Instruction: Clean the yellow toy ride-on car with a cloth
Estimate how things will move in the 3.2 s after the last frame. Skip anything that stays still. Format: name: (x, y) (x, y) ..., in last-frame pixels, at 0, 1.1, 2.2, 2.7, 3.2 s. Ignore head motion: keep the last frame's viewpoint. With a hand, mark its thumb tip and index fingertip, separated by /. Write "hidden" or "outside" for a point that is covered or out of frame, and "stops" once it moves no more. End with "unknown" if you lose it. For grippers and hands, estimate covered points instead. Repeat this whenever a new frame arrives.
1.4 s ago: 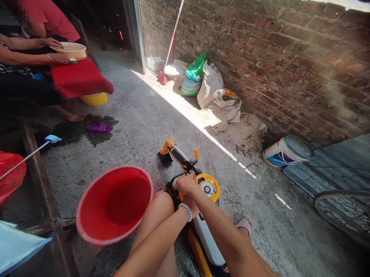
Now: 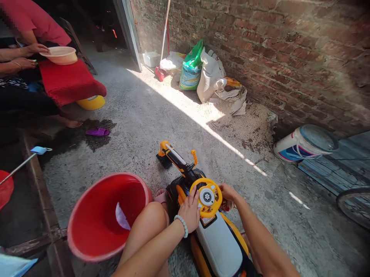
yellowish cleaning cloth: hidden hidden hidden (192, 222) (171, 174)
left hand: (197, 209)/(199, 189) (195, 206)/(198, 190) (196, 206)/(198, 189) (198, 218)/(198, 218) (176, 178)/(173, 174)

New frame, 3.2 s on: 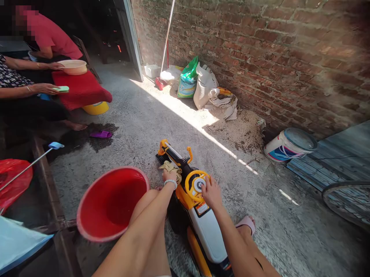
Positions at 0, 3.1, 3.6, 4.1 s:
yellowish cleaning cloth: (170, 168) (200, 234) (206, 175) (195, 195)
left hand: (174, 172)/(172, 169) (206, 217)/(206, 224) (188, 208)/(190, 187) (186, 204)/(190, 184)
right hand: (204, 184)/(206, 176) (199, 230)/(196, 222) (202, 186)/(206, 178) (198, 204)/(197, 197)

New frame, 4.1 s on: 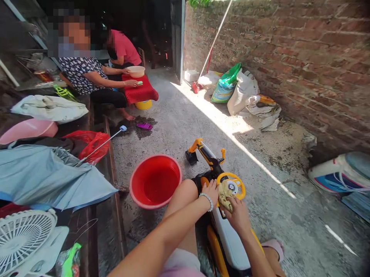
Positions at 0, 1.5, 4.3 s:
yellowish cleaning cloth: (225, 195) (230, 186) (214, 178)
left hand: (216, 200)/(222, 184) (179, 198)/(187, 184) (224, 193)/(223, 192)
right hand: (227, 205)/(227, 198) (230, 192)/(231, 186) (219, 183)/(217, 177)

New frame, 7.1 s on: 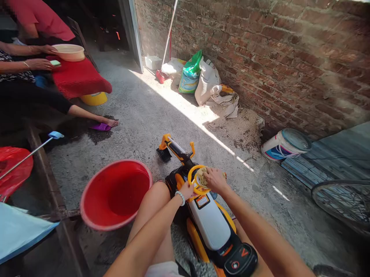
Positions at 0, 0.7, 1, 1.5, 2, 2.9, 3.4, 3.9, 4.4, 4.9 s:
yellowish cleaning cloth: (202, 178) (209, 178) (208, 171) (203, 171) (199, 170) (204, 211) (205, 197) (202, 234) (205, 217) (215, 231)
left hand: (194, 185)/(194, 186) (193, 185)/(192, 186) (192, 184)/(191, 186) (192, 184)/(191, 186) (190, 184)/(191, 185) (197, 187)/(198, 175) stops
right hand: (208, 179)/(206, 177) (207, 181)/(213, 177) (206, 175)/(206, 171) (194, 174)/(198, 167) (201, 171)/(203, 166) (199, 225)/(197, 213) (205, 197)/(205, 192) (194, 238)/(190, 232) (206, 227)/(203, 217) (205, 236)/(205, 232)

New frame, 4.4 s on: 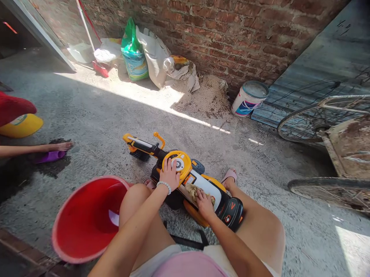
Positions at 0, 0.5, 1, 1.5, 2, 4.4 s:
yellowish cleaning cloth: (197, 193) (208, 200) (216, 190) (206, 203) (212, 192) hidden
right hand: (199, 201)/(195, 194) (200, 208)/(201, 204) (213, 192)/(212, 190) (201, 213)/(200, 211) (213, 197)/(212, 193) unknown

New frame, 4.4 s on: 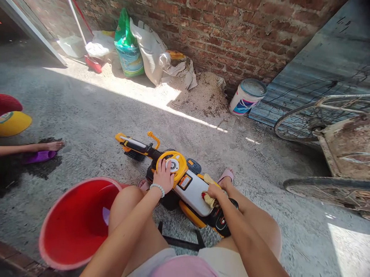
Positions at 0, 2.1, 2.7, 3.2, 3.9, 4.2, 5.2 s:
yellowish cleaning cloth: hidden (191, 233) (189, 213) (199, 233) (189, 197) (192, 179) (186, 183)

